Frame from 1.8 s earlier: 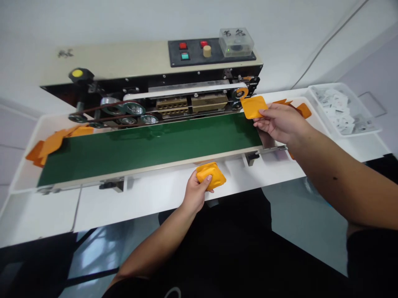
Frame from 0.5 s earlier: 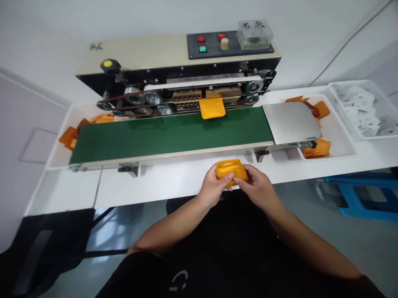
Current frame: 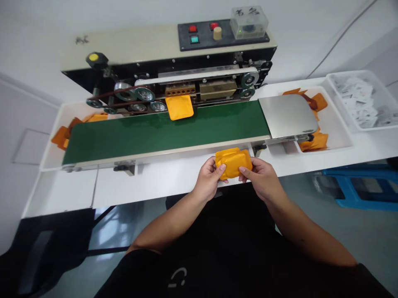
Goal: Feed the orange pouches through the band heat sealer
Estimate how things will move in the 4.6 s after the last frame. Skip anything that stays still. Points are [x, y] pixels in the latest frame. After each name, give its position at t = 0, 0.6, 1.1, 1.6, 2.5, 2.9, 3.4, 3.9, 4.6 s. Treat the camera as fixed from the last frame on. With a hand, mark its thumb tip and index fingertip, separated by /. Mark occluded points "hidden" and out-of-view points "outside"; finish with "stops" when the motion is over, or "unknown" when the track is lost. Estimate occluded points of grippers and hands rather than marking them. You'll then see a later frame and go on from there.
orange pouch: [237, 165] [267, 151] [279, 104] [265, 91] [223, 100] stops
orange pouch: hidden hidden hidden hidden hidden hidden [232, 168] [232, 166] [255, 148]
orange pouch: [226, 161] [224, 161] [221, 160] [220, 161] [225, 165] [228, 167] [221, 163] [220, 161] [218, 162]
left hand: [226, 165]/[224, 161] [219, 161]/[219, 160] [217, 160]/[216, 160] [216, 160]/[216, 160] [222, 164]/[222, 164] [228, 169]/[226, 165] [223, 167]/[221, 164] [219, 165]/[219, 163] [216, 164]/[216, 162]
right hand: [238, 167]/[239, 167] [265, 152]/[269, 151] [279, 101]/[283, 110] [268, 97]/[272, 96] [238, 170]/[237, 165] [230, 174]/[231, 172] [235, 170]/[237, 170] [234, 168]/[238, 167] [255, 152]/[255, 152]

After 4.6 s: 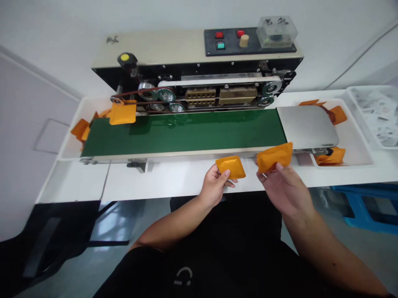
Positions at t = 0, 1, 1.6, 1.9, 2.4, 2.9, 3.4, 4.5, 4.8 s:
orange pouch: [275, 158] [283, 102] [250, 107] [250, 107] [250, 107] [250, 107] [250, 107] [250, 107] hidden
orange pouch: [231, 167] [226, 167] [227, 167] [227, 168] [226, 170] [231, 175] [232, 175] [238, 172] [241, 169]
left hand: [230, 169]/[228, 167] [228, 167]/[224, 166] [227, 167]/[224, 165] [228, 168]/[225, 166] [225, 172]/[223, 171] [230, 178]/[227, 176] [231, 178]/[228, 177] [235, 176]/[233, 176] [236, 175]/[233, 177]
right hand: [274, 162]/[272, 161] [285, 107]/[285, 106] [282, 119]/[287, 115] [267, 142]/[270, 138] [246, 174]/[245, 172] [237, 184]/[238, 187] [238, 183]/[239, 187] [243, 176]/[244, 179] [249, 171]/[250, 173]

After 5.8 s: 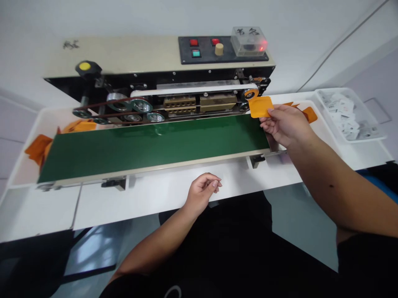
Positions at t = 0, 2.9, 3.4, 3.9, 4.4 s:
orange pouch: [261, 107] [94, 128] [94, 128] hidden hidden
bunch of orange pouches: hidden [311, 111] [347, 145] [239, 182] [221, 181]
left hand: [217, 181]/[218, 182] [225, 182]/[224, 183] [254, 187]/[249, 181] [235, 175]/[235, 170] [211, 176]/[210, 168]
right hand: [265, 111]/[267, 111] [312, 116]/[311, 110] [346, 146]/[339, 136] [239, 187]/[244, 167] [229, 189]/[235, 186]

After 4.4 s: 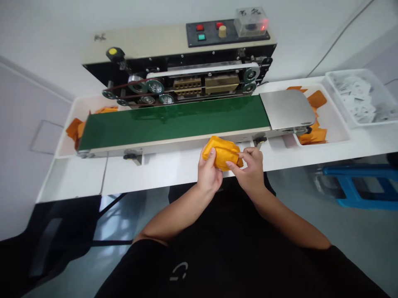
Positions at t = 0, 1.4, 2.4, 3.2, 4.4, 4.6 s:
bunch of orange pouches: [223, 154] [215, 169] [216, 164] [218, 166] [227, 161] [224, 156]
orange pouch: hidden [265, 216] [272, 89] [243, 87] stops
left hand: [213, 147]/[213, 143] [208, 158]/[210, 157] [209, 152]/[210, 153] [212, 155]/[213, 155] [222, 150]/[219, 150] [220, 148]/[217, 148]
right hand: [230, 161]/[235, 159] [264, 212]/[255, 205] [275, 96]/[278, 95] [266, 103]/[267, 107] [232, 165]/[236, 156] [237, 163]/[239, 157]

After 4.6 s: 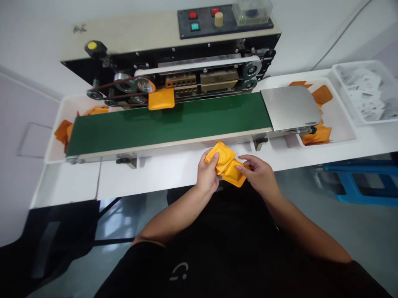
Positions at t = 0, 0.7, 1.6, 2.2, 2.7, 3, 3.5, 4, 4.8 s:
bunch of orange pouches: [222, 159] hidden [212, 167] [212, 166] [210, 166] [215, 166] [227, 162] [230, 166] [225, 166]
orange pouch: [235, 174] [268, 146] [286, 100] [263, 83] [240, 86] stops
orange pouch: hidden hidden hidden hidden hidden hidden hidden [250, 146] [283, 88]
right hand: [236, 166]/[238, 160] [274, 150]/[279, 148] [290, 109]/[295, 108] [271, 88]/[274, 87] [261, 102]/[265, 103] [242, 157]/[241, 152] [232, 164]/[232, 157] [257, 145]/[260, 147] [284, 96]/[288, 98]

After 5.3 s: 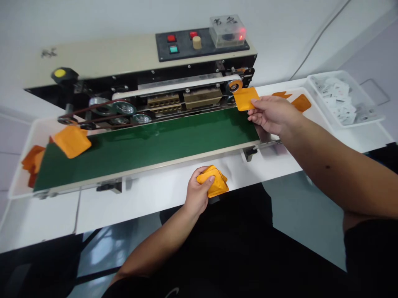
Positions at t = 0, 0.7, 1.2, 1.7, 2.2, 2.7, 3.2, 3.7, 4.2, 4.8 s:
bunch of orange pouches: [214, 180] [217, 179] [222, 177] [222, 174] [222, 180] [219, 181] [217, 180] [220, 177] [221, 175] [225, 182]
orange pouch: [246, 99] [211, 108] [211, 108] [211, 108] [211, 108] [211, 108] [211, 108] hidden hidden hidden
orange pouch: hidden hidden hidden hidden [267, 132] [253, 98] [234, 102] stops
left hand: [214, 176]/[207, 170] [217, 173]/[212, 168] [222, 172]/[217, 166] [221, 170]/[213, 164] [221, 174]/[214, 168] [218, 175]/[211, 169] [215, 175]/[209, 169] [221, 170]/[213, 165] [223, 170]/[215, 165] [223, 174]/[218, 168]
right hand: [249, 101]/[253, 104] [230, 179]/[229, 170] [233, 176]/[231, 169] [228, 176]/[232, 170] [267, 129]/[269, 131] [258, 102]/[259, 100] [254, 98]/[258, 103] [230, 183]/[231, 177] [228, 183]/[232, 167] [237, 174]/[233, 160]

